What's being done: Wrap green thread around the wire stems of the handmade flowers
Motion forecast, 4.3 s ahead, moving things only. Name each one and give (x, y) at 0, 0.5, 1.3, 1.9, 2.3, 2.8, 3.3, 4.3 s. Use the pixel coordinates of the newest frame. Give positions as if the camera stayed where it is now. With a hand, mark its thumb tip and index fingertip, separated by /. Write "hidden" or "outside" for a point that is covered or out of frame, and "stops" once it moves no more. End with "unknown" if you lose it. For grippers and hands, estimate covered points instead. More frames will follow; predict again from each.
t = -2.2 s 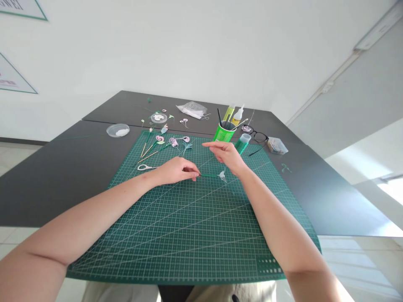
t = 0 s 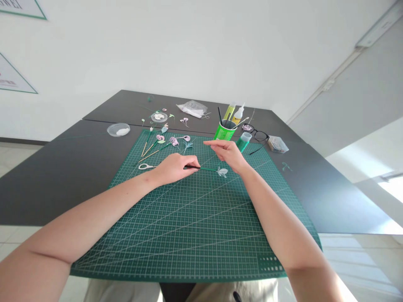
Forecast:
pale blue handmade flower with green stem: (210, 170) (210, 172) (211, 171) (212, 162) (211, 163) (211, 163) (203, 163) (204, 153)
left hand: (198, 170)/(198, 172) (199, 174)/(199, 175) (199, 172)/(199, 172) (199, 164)/(198, 165) (199, 165)/(199, 164) (198, 164)/(198, 166) (193, 162)/(196, 164) (195, 158)/(193, 158)
right hand: (212, 146)/(204, 143) (212, 146)/(203, 142) (212, 148)/(203, 146) (211, 148)/(204, 147) (211, 149)/(203, 148) (211, 149)/(203, 149) (216, 143)/(209, 141) (218, 139)/(215, 144)

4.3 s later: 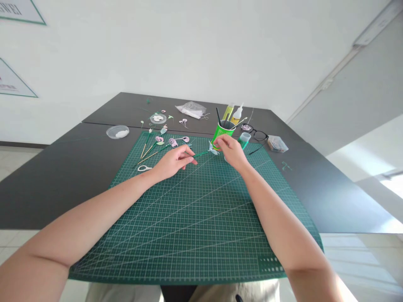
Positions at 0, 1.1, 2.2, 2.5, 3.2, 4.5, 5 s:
pale blue handmade flower with green stem: (202, 154) (196, 152) (208, 165) (200, 142) stops
left hand: (193, 159)/(192, 159) (187, 157)/(188, 157) (198, 168)/(198, 168) (192, 151)/(191, 151) stops
right hand: (216, 140)/(214, 145) (212, 145)/(211, 149) (220, 139)/(219, 143) (214, 148)/(214, 151) (216, 137)/(214, 144) (219, 134)/(215, 142) (216, 140)/(214, 146)

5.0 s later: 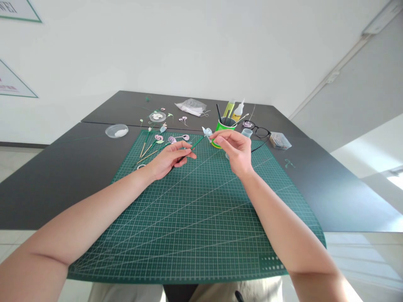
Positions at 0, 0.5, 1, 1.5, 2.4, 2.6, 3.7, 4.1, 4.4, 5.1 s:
pale blue handmade flower with green stem: (198, 142) (198, 142) (198, 142) (199, 144) (204, 152) (204, 151) (200, 144) (195, 139) (191, 142) (205, 171)
left hand: (193, 150)/(190, 150) (192, 149)/(190, 148) (192, 150)/(190, 149) (193, 152)/(192, 152) (198, 159)/(195, 158) (196, 157)/(194, 156) (194, 153)/(193, 152) (191, 148)/(189, 147) (186, 148)/(184, 148) (195, 171)/(198, 173)
right hand: (216, 138)/(214, 143) (204, 154)/(203, 158) (204, 144)/(210, 132) (214, 139)/(207, 140) (203, 147)/(209, 146) (205, 146)/(212, 144) (210, 140)/(192, 138) (197, 147)/(191, 147) (194, 156)/(193, 161) (221, 134)/(212, 133)

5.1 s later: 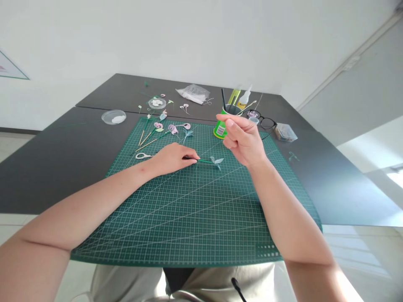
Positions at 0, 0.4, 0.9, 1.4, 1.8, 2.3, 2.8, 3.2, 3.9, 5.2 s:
pale blue handmade flower with green stem: (205, 161) (200, 136) (193, 131) (163, 109) (156, 107) (172, 111) (196, 128) (200, 133) (206, 144) (208, 147)
spool of green thread: (253, 122) (253, 122) (253, 122) (253, 122) (253, 122) (244, 133) (250, 131) (257, 124) stops
left hand: (195, 161)/(199, 163) (191, 142)/(193, 141) (185, 137)/(187, 135) (164, 118)/(164, 119) (156, 116)/(159, 116) (170, 120)/(171, 121) (189, 135)/(190, 137) (193, 139)/(193, 141) (197, 147)/(197, 150) (198, 148)/(199, 151)
right hand: (225, 119)/(215, 119) (215, 120)/(210, 135) (211, 130)/(207, 141) (233, 110)/(232, 128) (318, 95)/(287, 117) (251, 117)/(254, 110) (250, 121)/(257, 108) (208, 145)/(210, 113) (232, 128)/(210, 114) (229, 119)/(234, 144)

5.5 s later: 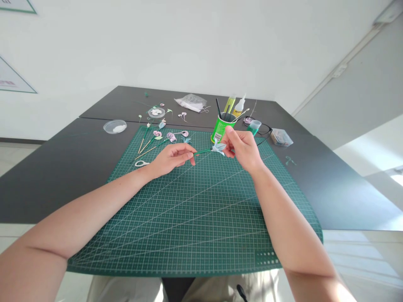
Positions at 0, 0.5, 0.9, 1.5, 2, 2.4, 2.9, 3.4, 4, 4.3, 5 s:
pale blue handmade flower with green stem: (205, 153) (201, 140) (199, 138) (200, 155) (205, 166) (207, 173) (209, 177) (212, 177) (212, 174) (211, 163) (196, 142)
left hand: (194, 155)/(197, 156) (192, 147)/(195, 149) (191, 146)/(194, 146) (191, 157)/(190, 161) (194, 164)/(193, 171) (198, 169)/(192, 181) (201, 173)/(194, 184) (201, 174)/(200, 179) (200, 174)/(201, 174) (199, 167)/(199, 164) (189, 148)/(189, 149)
right hand: (228, 124)/(227, 150) (207, 143)/(200, 143) (190, 152)/(186, 149) (208, 143)/(203, 147) (210, 147)/(203, 151) (204, 154)/(198, 155) (207, 143)/(202, 144) (208, 144)/(204, 144) (207, 149)/(203, 149) (206, 151)/(204, 153) (206, 183)/(201, 185)

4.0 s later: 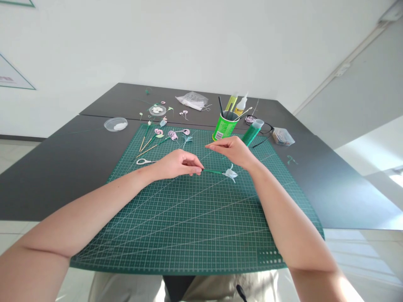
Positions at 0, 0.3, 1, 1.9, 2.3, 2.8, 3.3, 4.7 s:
pale blue handmade flower with green stem: (215, 172) (214, 162) (198, 141) (210, 174) (213, 174) (214, 173) (215, 170) (208, 146)
left hand: (202, 172)/(203, 172) (202, 165)/(201, 163) (191, 146)/(191, 147) (199, 173)/(197, 178) (201, 175)/(201, 175) (203, 174)/(200, 173) (202, 171)/(200, 169) (196, 151)/(194, 151)
right hand: (209, 147)/(205, 148) (208, 149)/(206, 151) (208, 181)/(203, 184) (212, 142)/(205, 143) (210, 139)/(205, 140) (209, 142)/(205, 143) (208, 144)/(205, 145) (206, 168)/(201, 170)

